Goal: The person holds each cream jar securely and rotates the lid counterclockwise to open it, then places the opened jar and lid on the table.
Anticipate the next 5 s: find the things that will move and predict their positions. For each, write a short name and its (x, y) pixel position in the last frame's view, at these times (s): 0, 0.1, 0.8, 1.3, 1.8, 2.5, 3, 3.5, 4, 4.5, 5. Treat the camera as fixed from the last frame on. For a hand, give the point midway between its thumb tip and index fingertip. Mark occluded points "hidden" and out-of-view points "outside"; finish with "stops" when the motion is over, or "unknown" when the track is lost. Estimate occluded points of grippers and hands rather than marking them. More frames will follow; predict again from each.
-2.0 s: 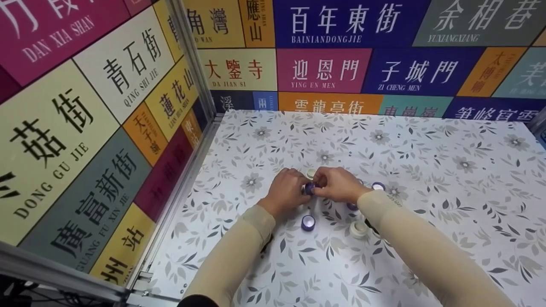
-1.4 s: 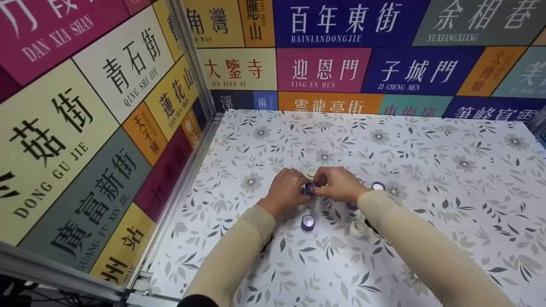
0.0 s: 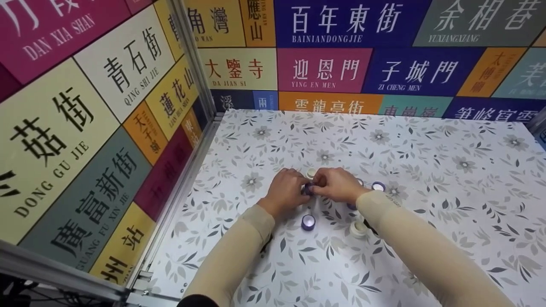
purple jar lid: (311, 188) (312, 188) (311, 188) (314, 185) (322, 187) (320, 196) (321, 196) (324, 199) stops
right hand: (318, 183) (318, 184) (317, 184) (321, 182) (325, 187) (325, 193) (325, 194) (329, 198) (333, 197) stops

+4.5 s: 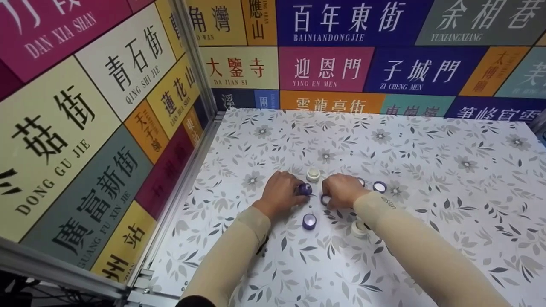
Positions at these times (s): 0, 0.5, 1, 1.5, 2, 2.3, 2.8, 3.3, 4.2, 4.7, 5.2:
left hand: (310, 189) (311, 190) (311, 190) (310, 189) (309, 189) (309, 190) (309, 189) (305, 189) (310, 216) (312, 218) (314, 219)

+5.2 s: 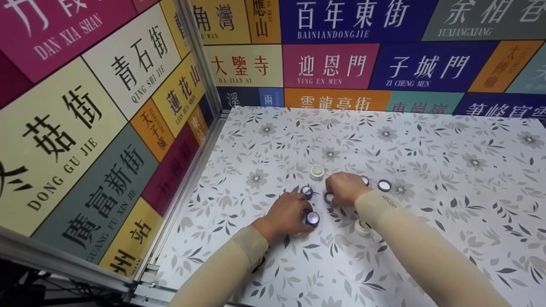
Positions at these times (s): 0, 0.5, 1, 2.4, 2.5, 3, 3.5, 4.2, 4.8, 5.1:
right hand: (338, 195) (338, 195) (337, 195) (337, 195) (337, 195) (337, 194) (332, 196) (320, 209) stops

